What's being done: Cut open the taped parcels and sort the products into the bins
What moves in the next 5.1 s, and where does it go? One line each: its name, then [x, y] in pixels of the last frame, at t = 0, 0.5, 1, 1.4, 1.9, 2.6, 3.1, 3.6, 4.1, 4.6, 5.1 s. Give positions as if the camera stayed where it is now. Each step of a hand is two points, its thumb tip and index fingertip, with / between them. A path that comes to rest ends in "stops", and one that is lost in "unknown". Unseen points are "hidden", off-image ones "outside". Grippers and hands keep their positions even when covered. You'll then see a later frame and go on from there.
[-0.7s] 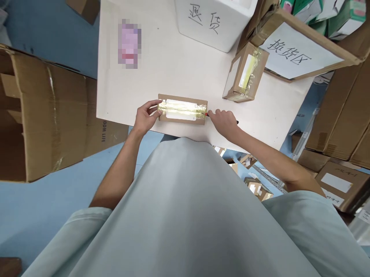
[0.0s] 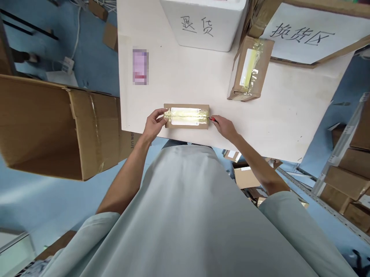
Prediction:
small taped cardboard parcel: [187, 116] [178, 118] [173, 114] [170, 115] [167, 112] [168, 113] [172, 115] stops
red and black utility knife: [214, 120] [207, 129] [190, 123] [176, 125] [161, 127] [158, 129] [160, 133] [195, 127] [193, 122] [189, 122] [187, 122]
left hand: [169, 119]/[167, 111] [156, 117]/[154, 111] [168, 121]/[169, 116] [155, 104]/[160, 100] [156, 107]/[160, 106] [156, 105]/[161, 106] [157, 107]/[161, 105] [182, 119]/[184, 113] [182, 114]/[186, 111] stops
right hand: [213, 121]/[210, 118] [204, 128]/[201, 128] [186, 121]/[187, 119] [170, 124]/[176, 122] [156, 129]/[164, 120] [153, 132]/[164, 125] [158, 140]/[165, 130] [193, 128]/[196, 118] [191, 123]/[195, 115] [186, 122]/[192, 115] [182, 122]/[192, 115]

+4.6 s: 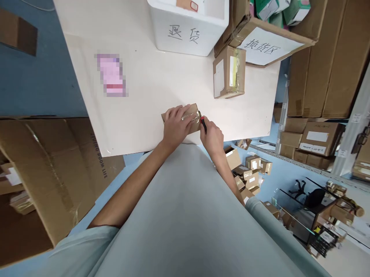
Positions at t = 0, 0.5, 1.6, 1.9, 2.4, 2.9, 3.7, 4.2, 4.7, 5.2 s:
small taped cardboard parcel: [184, 119] [183, 120] [188, 121] [187, 121] [188, 124] [189, 124] [186, 126] [170, 131] [188, 123] [196, 123]
red and black utility knife: [203, 124] [189, 124] [212, 127] [220, 133] [233, 133] [242, 134] [236, 126] [240, 131] stops
left hand: [193, 119]/[197, 116] [194, 119]/[199, 116] [195, 122]/[198, 120] [195, 122]/[197, 119] [194, 123]/[195, 118] [197, 123]/[195, 119] [182, 131]/[178, 122] [156, 149]/[152, 138] [163, 129]/[165, 120] [180, 134]/[177, 136]
right hand: [203, 125]/[202, 118] [201, 125]/[202, 118] [205, 136]/[206, 129] [205, 139]/[206, 132] [208, 137]/[207, 128] [211, 134]/[208, 125] [219, 124]/[217, 119] [192, 122]/[189, 124] [211, 126]/[205, 125] [209, 122]/[211, 108]

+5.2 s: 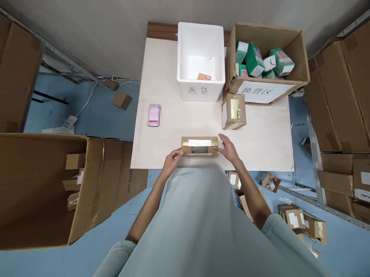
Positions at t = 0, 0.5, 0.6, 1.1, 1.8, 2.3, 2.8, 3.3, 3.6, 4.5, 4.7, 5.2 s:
small taped cardboard parcel: [199, 146] [198, 145] [199, 145] [198, 147] [199, 144] [200, 144] [201, 145] [204, 151] [204, 161] stops
white foam wrapping sheet: [200, 149] [200, 149] [200, 149] [200, 149] [200, 149] [205, 144] [206, 149] [208, 139] [205, 128] [216, 136] [212, 135] [177, 142]
light green book: hidden hidden hidden hidden hidden hidden hidden [201, 137] [194, 124] [208, 134] [213, 133] [215, 140]
left hand: [184, 153]/[183, 155] [185, 157]/[185, 155] [185, 156]/[184, 155] [190, 154]/[195, 154] [184, 154]/[183, 146] [197, 144]/[200, 142] [196, 150]/[200, 151] [192, 140]/[189, 137] [185, 128]/[183, 125] [199, 139]/[179, 114] [191, 136]/[183, 121] [204, 142]/[201, 136]
right hand: [213, 146]/[216, 135] [216, 130]/[215, 129] [215, 130]/[216, 128] [207, 149]/[206, 149] [215, 156]/[213, 133] [215, 158]/[212, 134] [214, 159]/[212, 135] [211, 152]/[219, 128] [213, 140]/[216, 122] [212, 137]/[217, 140] [220, 137]/[223, 137] [228, 143]/[224, 138]

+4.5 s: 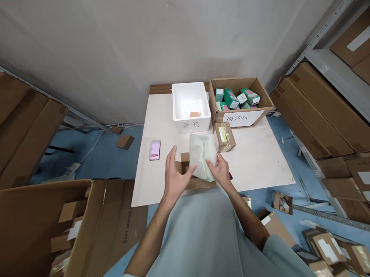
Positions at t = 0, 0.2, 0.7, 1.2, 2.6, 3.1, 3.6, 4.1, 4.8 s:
white foam wrapping sheet: [203, 155] [203, 154] [184, 160] [185, 168] stops
light green book: [203, 157] [208, 155] [213, 160] [210, 154] [194, 152] [204, 133] [203, 134] [207, 151] [200, 142]
left hand: [195, 162]/[177, 145] [189, 161]/[181, 150] [199, 164]/[197, 160] [208, 173]/[208, 164] [189, 153]/[190, 145] [189, 147]/[184, 136] [184, 149]/[182, 142] [182, 149]/[184, 144] [188, 129]/[185, 135]
right hand: [206, 159]/[212, 161] [212, 158]/[215, 158] [219, 162]/[217, 159] unknown

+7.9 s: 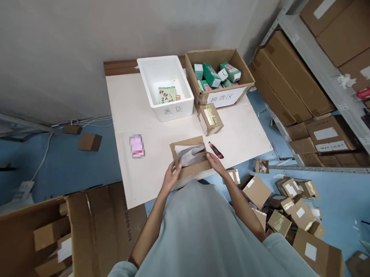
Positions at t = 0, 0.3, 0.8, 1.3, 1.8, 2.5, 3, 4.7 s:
small taped cardboard parcel: [190, 158] [194, 163] [253, 178] [290, 184] hidden hidden hidden hidden
white foam wrapping sheet: [190, 154] [192, 159] [238, 168] [267, 177] hidden hidden hidden hidden
taped cardboard parcel with two white labels: [210, 119] [210, 119] [210, 119] [210, 119] [210, 119] [210, 119] [207, 120] [198, 155]
left hand: [180, 163]/[176, 161] [182, 168]/[178, 163] [239, 176]/[234, 167] [278, 175]/[275, 169] [257, 162]/[252, 160] [209, 154]/[207, 153] [193, 147]/[193, 145] [194, 168]/[188, 163]
right hand: [206, 153]/[204, 153] [211, 165]/[208, 162] [272, 199]/[261, 190] [302, 202]/[290, 198] [273, 169]/[264, 169] [212, 132]/[218, 124] [208, 130]/[213, 122] [216, 156]/[212, 154]

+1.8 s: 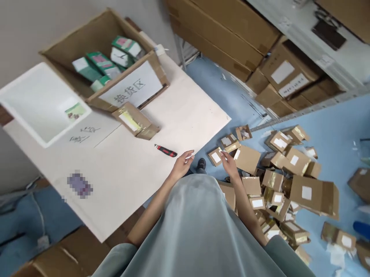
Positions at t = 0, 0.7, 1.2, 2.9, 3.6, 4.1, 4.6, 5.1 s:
taped cardboard parcel with two white labels: [136, 122] [136, 122] [130, 127] [143, 168] [135, 173] [141, 171] [144, 162] [136, 175]
left hand: [195, 156]/[195, 152] [129, 175]/[135, 170] [109, 176]/[114, 169] [138, 187]/[135, 182] [121, 190]/[123, 185] [131, 188]/[131, 185] [140, 180]/[136, 171] [129, 191]/[130, 185]
right hand: [220, 153]/[217, 152] [137, 141]/[144, 127] [134, 140]/[136, 127] [162, 161]/[161, 159] [140, 161]/[143, 156] [145, 162]/[150, 156] [157, 146]/[163, 146] [142, 166]/[147, 162]

